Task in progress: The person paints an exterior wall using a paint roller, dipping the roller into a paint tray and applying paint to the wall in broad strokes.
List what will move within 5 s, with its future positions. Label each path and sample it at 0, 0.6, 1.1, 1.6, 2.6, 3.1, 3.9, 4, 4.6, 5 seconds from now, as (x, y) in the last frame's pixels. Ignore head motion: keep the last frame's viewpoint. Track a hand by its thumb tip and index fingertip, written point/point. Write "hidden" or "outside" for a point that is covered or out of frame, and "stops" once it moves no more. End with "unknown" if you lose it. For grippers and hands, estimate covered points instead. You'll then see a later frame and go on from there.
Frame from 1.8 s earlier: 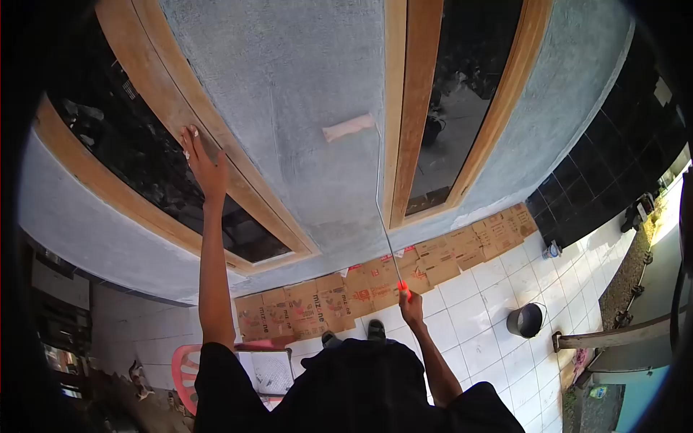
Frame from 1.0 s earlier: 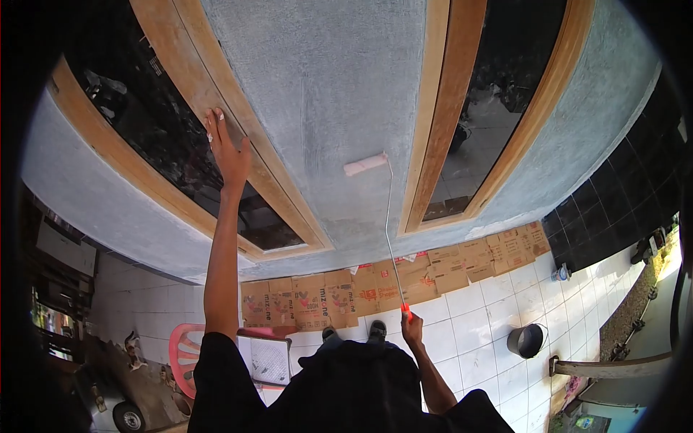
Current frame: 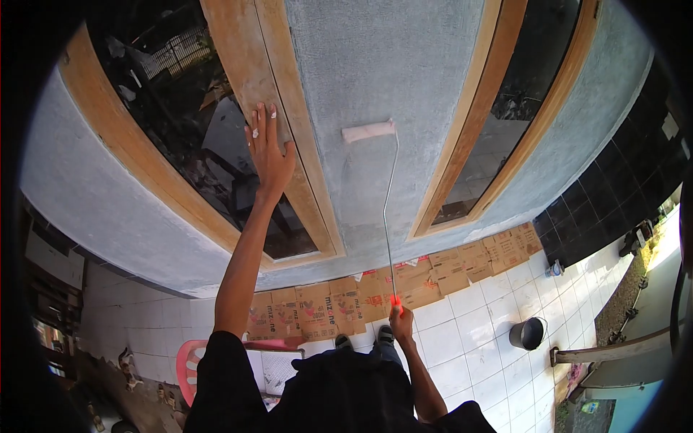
long paint roller with orange handle: (386, 212) (373, 258) (400, 94) (407, 87) outside (482, 63) hidden hidden hidden hidden
left hand: (284, 138)/(273, 105) (268, 116)/(262, 79) (265, 118)/(259, 80) (255, 84)/(244, 41) unknown
right hand: (396, 305)/(394, 317) (384, 332)/(383, 347) (393, 228)/(381, 253) (405, 225)/(388, 228) (523, 15)/(498, 64) (487, 187)/(466, 217) unknown

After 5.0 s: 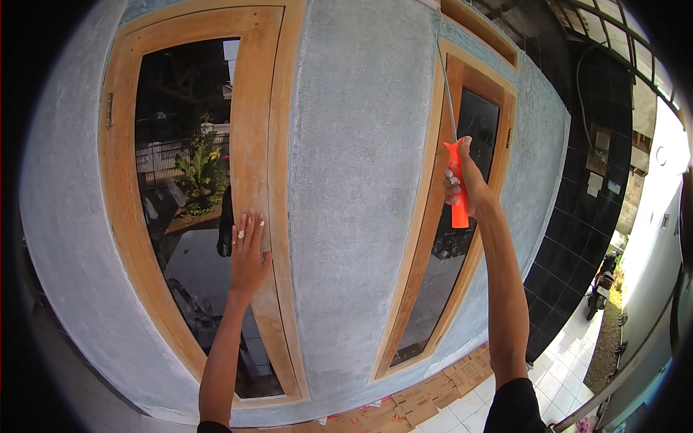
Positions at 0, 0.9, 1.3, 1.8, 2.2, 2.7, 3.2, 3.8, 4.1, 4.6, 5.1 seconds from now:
long paint roller with orange handle: (448, 95) (448, 143) (411, 270) (407, 181) (362, 298) (364, 241) (369, 397) (374, 335) (376, 268) (378, 383) (391, 344)
right hand: (470, 140)/(458, 180) (467, 203)/(454, 240) (424, 350)/(414, 370) (418, 263)/(409, 295) (374, 379)/(370, 395) (376, 339)/(371, 359) outside (403, 407)/(401, 422) (394, 353)/(389, 373) outside (413, 409)/(410, 424)

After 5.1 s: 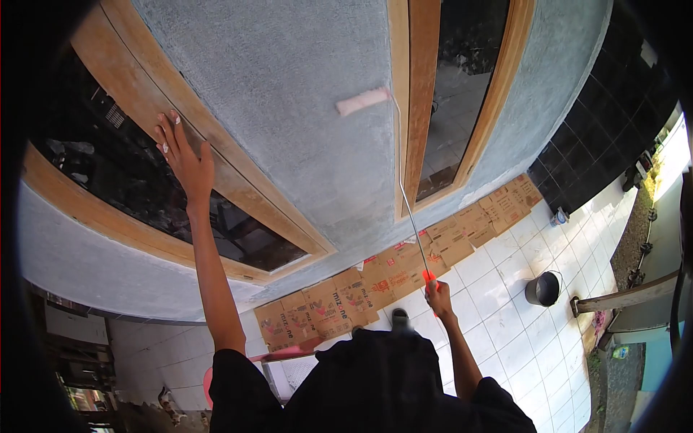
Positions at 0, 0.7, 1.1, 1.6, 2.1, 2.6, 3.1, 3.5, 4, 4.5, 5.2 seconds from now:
long paint roller with orange handle: (402, 186) (407, 234) (395, 194) (329, 120) (340, 167) (341, 179) (330, 176) (253, 88) (301, 172) (170, 3) (156, 7)
left hand: (200, 140)/(176, 111) (215, 150)/(190, 122) (223, 159)/(196, 134) (285, 207)/(276, 193) (365, 256)/(374, 264) (370, 249)/(379, 265) (371, 247)/(385, 266) (312, 185)/(333, 206) (346, 247)/(364, 261) (209, 111)/(249, 156) (199, 109)/(243, 151)
right hand: (431, 278)/(428, 295) (438, 301)/(437, 317) (433, 278)/(434, 291) (369, 239)/(371, 256) (379, 267)/(381, 264) outside outside stops

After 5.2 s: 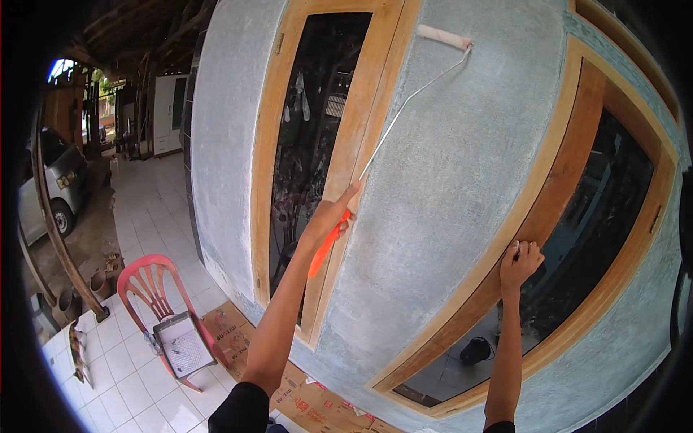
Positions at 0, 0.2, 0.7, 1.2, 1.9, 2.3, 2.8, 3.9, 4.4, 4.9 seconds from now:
long paint roller with orange handle: (394, 121) (391, 124) (334, 309) (319, 361) (323, 320) (313, 348) (307, 361) (292, 364) (299, 340) (291, 362)
left hand: (358, 189)/(350, 226) (356, 189)/(347, 225) (303, 357)/(300, 375) (286, 396)/(280, 411) (289, 369)/(286, 386) (286, 382)/(281, 399) (276, 392)/(270, 408) (266, 385)/(253, 397) (258, 370)/(246, 386) (265, 382)/(253, 396)

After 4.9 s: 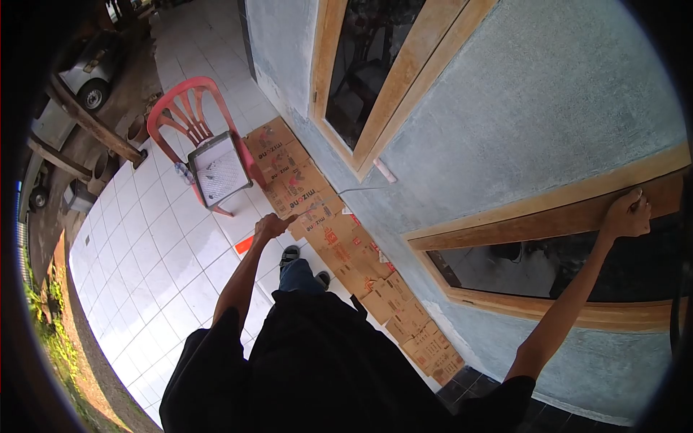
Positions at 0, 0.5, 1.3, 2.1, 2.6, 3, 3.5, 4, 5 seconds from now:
long paint roller with orange handle: (334, 195) (359, 153) (345, 211) (359, 217) (345, 221) (376, 207) (472, 134) (397, 192) (469, 156)
left hand: (297, 217)/(280, 232) (293, 196)/(277, 218) (305, 229)/(282, 235) (317, 250)/(300, 267) (319, 248)/(299, 256) (316, 255)/(299, 268) (381, 206)/(363, 230) (334, 237)/(324, 252) (393, 215)/(380, 233)

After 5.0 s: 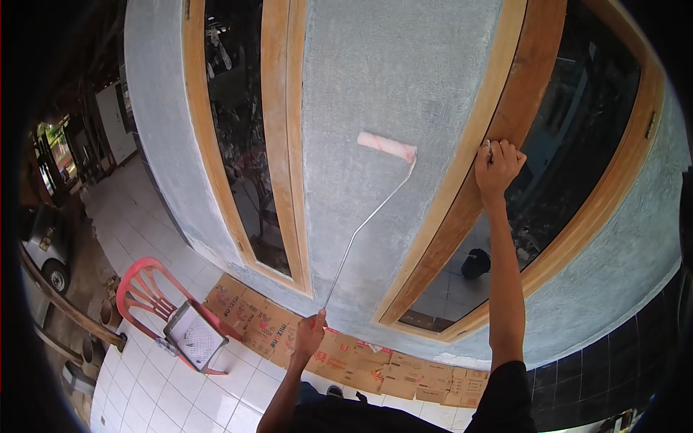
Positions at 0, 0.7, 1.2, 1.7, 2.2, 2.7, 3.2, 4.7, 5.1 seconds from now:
long paint roller with orange handle: (354, 234) (372, 217) (372, 230) (391, 188) (361, 266) (390, 200) (340, 308) (342, 303) (329, 323)
left hand: (323, 310)/(325, 328) (336, 304)/(335, 325) (338, 309)/(338, 329) (347, 289)/(344, 314) (328, 336)/(328, 351) (347, 294)/(346, 315) (312, 365)/(306, 383) (310, 360)/(304, 376) (305, 370)/(300, 384)

